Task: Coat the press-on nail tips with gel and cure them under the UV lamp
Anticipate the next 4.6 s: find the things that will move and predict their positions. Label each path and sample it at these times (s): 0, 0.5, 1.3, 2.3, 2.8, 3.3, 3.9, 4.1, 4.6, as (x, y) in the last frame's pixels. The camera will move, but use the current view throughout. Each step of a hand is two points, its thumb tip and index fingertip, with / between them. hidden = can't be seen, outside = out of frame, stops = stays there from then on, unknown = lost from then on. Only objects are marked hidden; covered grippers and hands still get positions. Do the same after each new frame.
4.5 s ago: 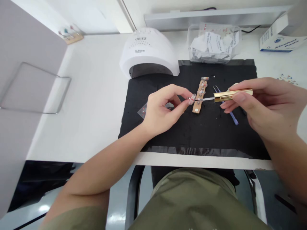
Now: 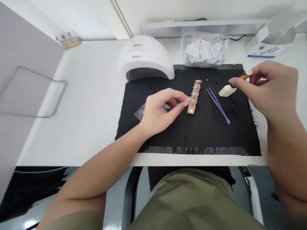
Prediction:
gold gel brush cap: (242, 77) (241, 78) hidden (249, 71) stops
cream gel bottle: (227, 91) (225, 91) (233, 86) stops
pink nail tip on metal peg: (188, 101) (187, 99) (188, 98) (182, 92) (174, 83) (164, 74) (169, 77) (170, 78) (172, 79)
wooden holder with pale pink nail tips: (194, 98) (194, 98) (194, 98) (188, 101) (187, 101) (192, 87) (194, 84) stops
left hand: (187, 103)/(186, 102) (186, 101)/(185, 101) (186, 100)/(185, 101) (185, 96)/(181, 96) (176, 90)/(174, 88) (171, 80)/(167, 78) (175, 83)/(173, 80) (176, 85)/(174, 81) (178, 87)/(177, 83)
right hand: (231, 82)/(250, 86) (227, 93)/(233, 85) (237, 83)/(254, 52) (196, 98)/(206, 62) (195, 99)/(204, 62) (203, 93)/(224, 49) (207, 91)/(231, 48) stops

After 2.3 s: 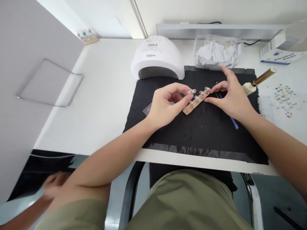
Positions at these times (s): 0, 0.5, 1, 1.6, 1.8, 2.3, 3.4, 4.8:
pink nail tip on metal peg: (192, 92) (186, 83) (177, 74) (182, 77) (182, 78) (184, 79) (177, 71) (176, 73)
wooden holder with pale pink nail tips: (196, 102) (195, 102) (201, 89) (205, 85) (205, 85) (206, 86) (200, 75) (196, 77)
pink decorated nail tip: hidden hidden hidden (193, 93) (193, 93) (193, 93) (193, 93) (197, 103)
left hand: (196, 96)/(191, 97) (187, 90)/(186, 87) (183, 80)/(179, 78) (187, 84)/(185, 80) (188, 85)/(186, 81) (189, 87)/(188, 83) (183, 81)/(181, 76) (181, 81)/(181, 78)
right hand: (204, 99)/(217, 64) (203, 100)/(215, 64) (212, 95)/(238, 53) (217, 93)/(246, 52) (217, 93)/(244, 53) (218, 93)/(244, 54) (204, 99)/(205, 87) (201, 104)/(193, 97)

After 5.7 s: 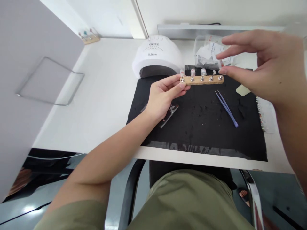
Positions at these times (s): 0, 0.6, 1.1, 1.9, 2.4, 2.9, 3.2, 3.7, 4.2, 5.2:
pink nail tip on metal peg: (182, 74) (184, 76) (184, 76) (182, 73) (182, 73) (182, 73) (181, 74) (183, 76) (184, 86) (158, 90)
wooden holder with pale pink nail tips: (202, 80) (204, 82) (204, 81) (203, 80) (204, 80) (203, 79) (202, 79) (204, 80) (201, 85) (175, 90)
pink decorated nail tip: (220, 65) (216, 75) (215, 74) (216, 71) (216, 71) (215, 70) (214, 69) (215, 70) (211, 77) (182, 81)
left hand: (185, 84)/(186, 77) (189, 85)/(187, 77) (188, 85)/(186, 77) (187, 83)/(186, 77) (185, 84)/(187, 77) (184, 84)/(186, 77) (184, 83)/(186, 76) (187, 86)/(188, 78) (188, 95)/(187, 91) (164, 98)/(162, 96)
right hand: (221, 69)/(220, 41) (217, 74)/(211, 56) (215, 76)/(210, 56) (215, 90)/(210, 70) (217, 86)/(212, 70) (215, 89)/(227, 42) (219, 86)/(225, 69) (219, 84)/(226, 75) (214, 88)/(219, 79) (185, 92)/(191, 83)

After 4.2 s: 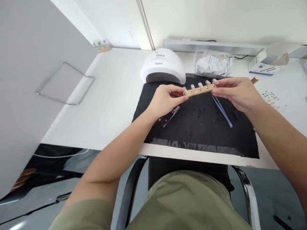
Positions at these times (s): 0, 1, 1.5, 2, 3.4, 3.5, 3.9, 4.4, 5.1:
pink nail tip on metal peg: (185, 90) (162, 93) (144, 96) (139, 97) (143, 101) stops
wooden holder with pale pink nail tips: (200, 90) (177, 93) (159, 97) (154, 97) (156, 98) stops
pink decorated nail tip: (208, 83) (184, 86) (165, 91) (159, 90) stops
clear nail sticker sheet: (168, 116) (168, 116) (168, 116) (162, 112) (186, 114) stops
left hand: (188, 98)/(187, 94) (167, 100)/(165, 98) (148, 102)/(147, 100) (144, 103)/(142, 100) (148, 107)/(144, 104) (148, 107)/(144, 104) (130, 101)/(129, 98) (126, 62)/(114, 59) (121, 51)/(110, 48)
right hand: (210, 92)/(215, 85) (186, 95)/(191, 88) (171, 102)/(175, 94) (167, 109)/(165, 106) (195, 127)/(193, 116) (195, 127)/(193, 116) (194, 164)/(182, 156) (196, 163)/(183, 156) (191, 165)/(183, 161)

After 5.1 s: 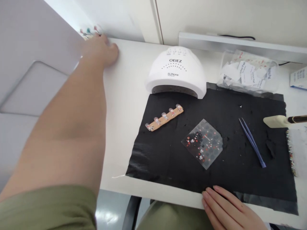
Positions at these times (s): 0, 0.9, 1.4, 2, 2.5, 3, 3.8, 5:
clear nail sticker sheet: (203, 143) (203, 143) (203, 143) (203, 143) (203, 143) (203, 143) (210, 140) (251, 194)
wooden holder with teal and pink nail tips: (92, 35) (118, 54) (122, 57) (125, 56) (125, 59) (122, 59) (106, 74) (199, 147)
left hand: (121, 43)/(106, 37) (152, 65)/(137, 55) (109, 58)/(92, 41) (119, 67)/(86, 38) (117, 68)/(88, 40) (113, 70)/(76, 35) (89, 129)/outside (185, 158)/(180, 140)
right hand: (212, 216)/(200, 207) (224, 223)/(202, 206) (219, 220)/(202, 205) (220, 219)/(202, 205) (220, 219)/(202, 205) (219, 215)/(203, 203) (204, 178)/(208, 154) (261, 216)/outside

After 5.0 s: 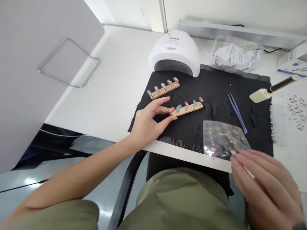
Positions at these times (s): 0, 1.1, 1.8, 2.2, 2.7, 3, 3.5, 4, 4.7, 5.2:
clear nail sticker sheet: (224, 141) (221, 130) (216, 135) stops
wooden holder with teal and pink nail tips: (187, 109) (188, 110) (189, 110) (188, 108) (186, 106) (185, 107) (184, 107) (184, 107) (184, 106) (182, 105)
left hand: (175, 117)/(170, 99) (174, 120)/(172, 104) (174, 118)/(172, 104) (175, 117)/(172, 103) (176, 117)/(170, 104) (174, 118)/(168, 104) (153, 113)/(141, 99) (149, 103)/(133, 84) (152, 100)/(144, 85) (151, 99)/(144, 86)
right hand: (235, 166)/(234, 158) (213, 136)/(210, 124) (203, 117)/(204, 93) (202, 113)/(205, 91) (203, 108)/(201, 88) (201, 116)/(197, 110) (184, 126)/(183, 123) (186, 123)/(181, 121) (180, 121)/(177, 117) (176, 120)/(177, 115)

